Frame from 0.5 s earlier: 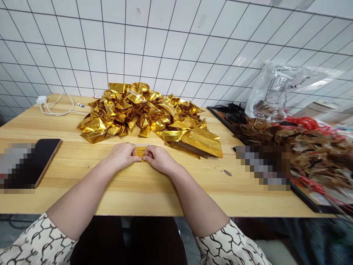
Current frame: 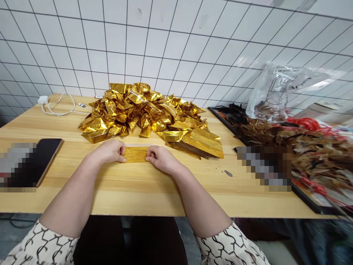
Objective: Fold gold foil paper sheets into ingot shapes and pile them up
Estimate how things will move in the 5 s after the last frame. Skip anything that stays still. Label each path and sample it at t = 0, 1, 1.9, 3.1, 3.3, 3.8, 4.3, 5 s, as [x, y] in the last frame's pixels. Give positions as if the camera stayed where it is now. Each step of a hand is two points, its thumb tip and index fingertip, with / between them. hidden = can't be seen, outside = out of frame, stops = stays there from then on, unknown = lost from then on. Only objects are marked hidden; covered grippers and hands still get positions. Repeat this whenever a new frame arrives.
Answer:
left hand: [124, 161]/[121, 157] [142, 158]/[142, 159] [127, 155]/[125, 157] [128, 160]/[126, 159] [130, 160]/[130, 160] [123, 159]/[120, 159] [122, 157]/[122, 153] [125, 157]/[130, 159]
right hand: [147, 158]/[148, 160] [145, 159]/[148, 160] [137, 156]/[142, 158] [139, 159]/[144, 161] [148, 159]/[152, 159] [154, 159]/[156, 159] [152, 153]/[150, 146] [158, 159]/[153, 160]

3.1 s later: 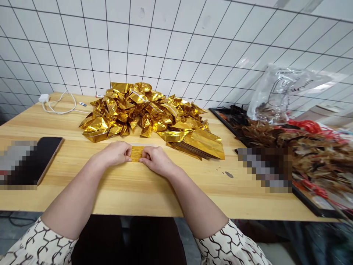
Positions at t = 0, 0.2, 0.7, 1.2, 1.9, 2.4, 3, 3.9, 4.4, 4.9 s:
left hand: [129, 159]/[126, 159] [131, 160]/[130, 160] [123, 158]/[121, 158] [122, 157]/[123, 153] [125, 157]/[130, 158] [141, 157]/[130, 160] [138, 157]/[131, 158] [139, 163]/[146, 162] [139, 164]/[144, 163] [126, 157]/[132, 159]
right hand: [140, 159]/[144, 161] [149, 159]/[153, 159] [154, 159]/[156, 159] [153, 153]/[150, 146] [159, 159]/[153, 160] [145, 154]/[153, 160] [146, 156]/[153, 158] [150, 155]/[156, 158] [148, 156]/[153, 158] [156, 158]/[158, 159]

